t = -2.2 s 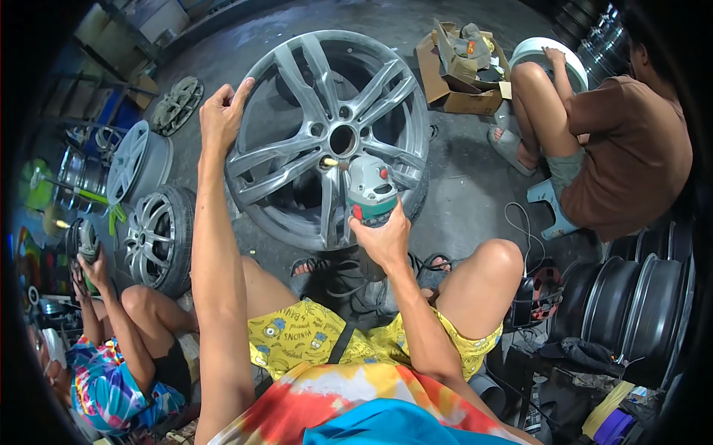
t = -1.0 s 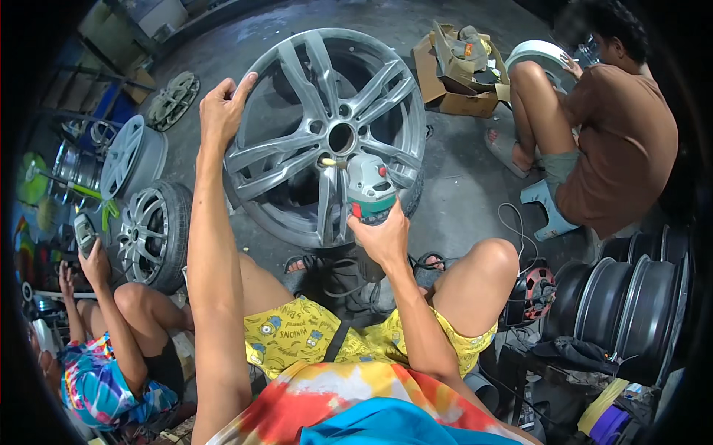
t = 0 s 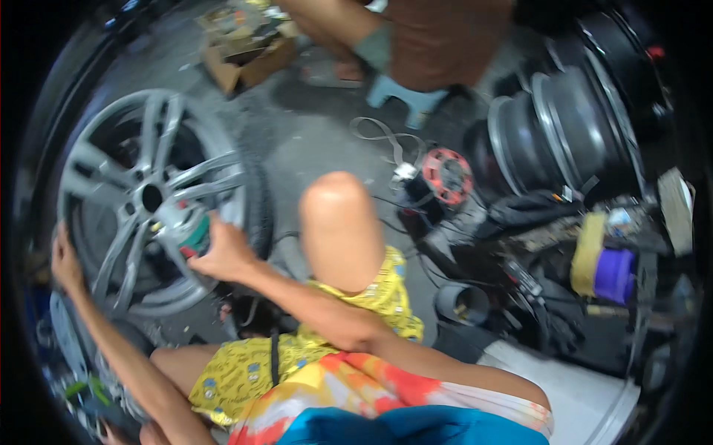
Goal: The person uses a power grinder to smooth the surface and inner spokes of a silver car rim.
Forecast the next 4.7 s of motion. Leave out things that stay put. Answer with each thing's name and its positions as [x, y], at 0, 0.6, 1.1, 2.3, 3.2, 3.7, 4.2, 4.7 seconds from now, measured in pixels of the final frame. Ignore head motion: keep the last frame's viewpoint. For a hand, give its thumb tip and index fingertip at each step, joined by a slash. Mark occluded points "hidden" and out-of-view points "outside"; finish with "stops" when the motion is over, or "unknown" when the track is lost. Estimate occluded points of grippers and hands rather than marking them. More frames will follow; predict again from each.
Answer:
green and grey power grinder: [192, 233] [248, 206] [220, 209] [233, 210] [228, 210] [229, 207] [227, 204] [240, 201]
left hand: [62, 231]/[61, 220] [68, 215]/[73, 246] stops
right hand: [195, 256]/[206, 216] [238, 229]/[250, 194] [214, 229]/[226, 197] [224, 229]/[237, 198] [218, 230]/[232, 200] [219, 228]/[233, 199] [218, 227]/[233, 199] [229, 225]/[242, 203]

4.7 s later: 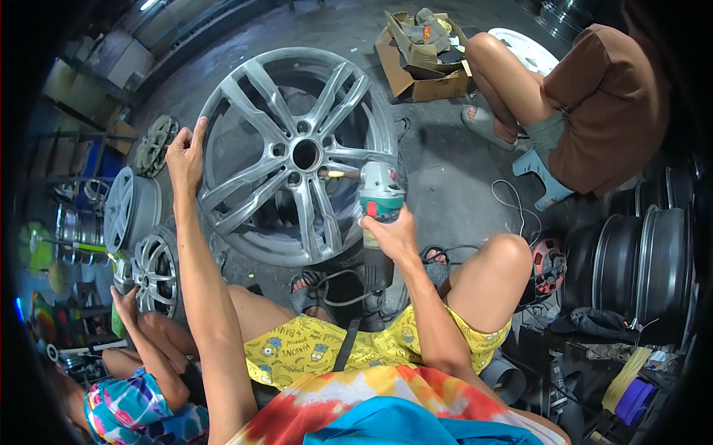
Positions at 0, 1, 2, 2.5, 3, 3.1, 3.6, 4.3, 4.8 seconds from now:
green and grey power grinder: [381, 201] [362, 165] [378, 173] [378, 170] [377, 171] [375, 168] [379, 163] [378, 164] [369, 162]
right hand: [363, 217]/[380, 203] [350, 182]/[374, 160] [362, 188]/[384, 165] [363, 185]/[385, 164] [363, 187]/[384, 166] [360, 183]/[382, 163] [363, 180]/[384, 159] [362, 181]/[382, 163] [355, 179]/[379, 160]

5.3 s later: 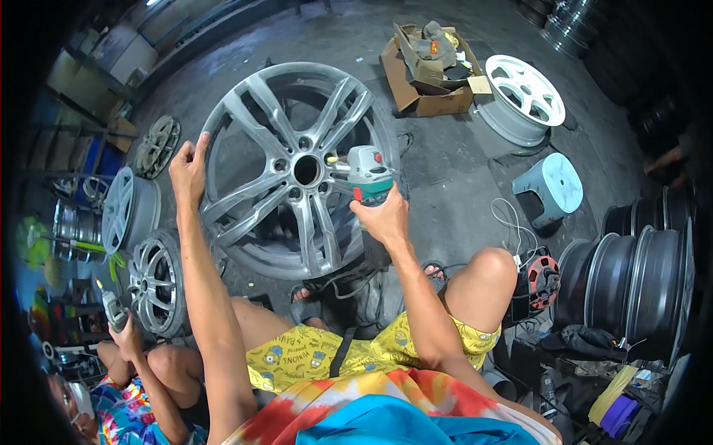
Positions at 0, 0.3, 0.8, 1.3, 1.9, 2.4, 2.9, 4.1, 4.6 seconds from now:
green and grey power grinder: [371, 182] [391, 194] [373, 195] [374, 196] [396, 217] [369, 239] [357, 232] [358, 234] [402, 180]
silver five double-spoke car rim: [301, 170] [299, 170] [299, 173] [302, 171] [298, 178] [287, 180] [294, 176] stops
right hand: [358, 199]/[381, 181] [374, 205]/[394, 185] [358, 210]/[379, 190] [357, 207]/[379, 185] [370, 233]/[398, 203] [348, 256]/[374, 225] [339, 247]/[362, 219] [339, 248]/[362, 224] [377, 201]/[399, 169]

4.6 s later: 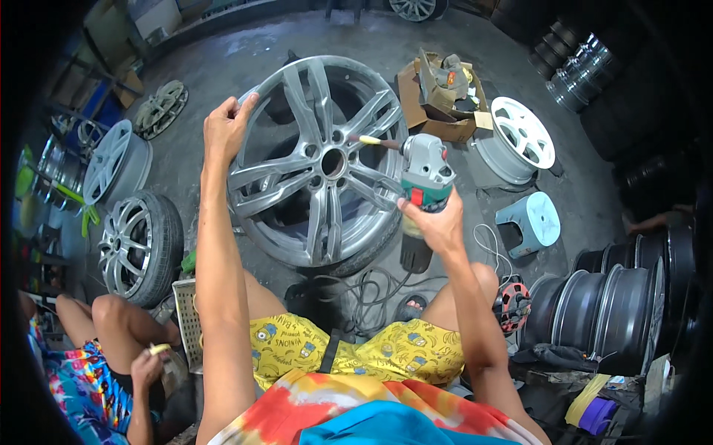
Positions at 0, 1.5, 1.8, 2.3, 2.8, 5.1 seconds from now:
green and grey power grinder: [426, 187] [384, 170] [385, 169] [386, 162] [387, 162] [378, 161]
left hand: [255, 92]/[233, 119] [245, 97]/[225, 123] [244, 97]/[224, 122] [244, 97]/[224, 122] [244, 98]/[223, 123] [238, 97]/[221, 123]
right hand: [402, 200]/[423, 178] [370, 184]/[392, 165] [371, 183]/[391, 165] [372, 177]/[392, 160] [374, 176]/[393, 158] [366, 176]/[388, 160]

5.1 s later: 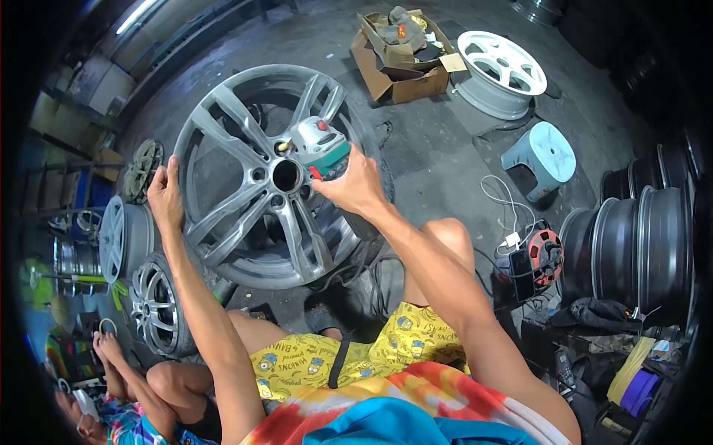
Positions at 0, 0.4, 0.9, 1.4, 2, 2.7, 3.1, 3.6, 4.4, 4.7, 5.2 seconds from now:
green and grey power grinder: [326, 156] [329, 156] [351, 155] [320, 163] [387, 163] [471, 169] [405, 202] [392, 198] [389, 202] stops
silver five double-spoke car rim: [282, 175] [285, 175] [281, 175] [281, 177] [287, 174] [296, 178] stops
left hand: [172, 155]/[169, 184] [173, 156]/[170, 183] [170, 155]/[168, 183] [170, 157]/[169, 184] [173, 153]/[170, 182] [197, 165]/[188, 178] [417, 237]/[398, 215] [408, 217]/[396, 195] [407, 221]/[397, 200] stops
right hand: [317, 178]/[340, 149] [318, 179]/[340, 153] [334, 177]/[354, 151] [311, 184]/[333, 156] [371, 180]/[382, 156] [456, 173]/[451, 166] [387, 222]/[403, 192] [378, 218]/[394, 184] [376, 221]/[391, 188] [378, 227]/[392, 193] unknown

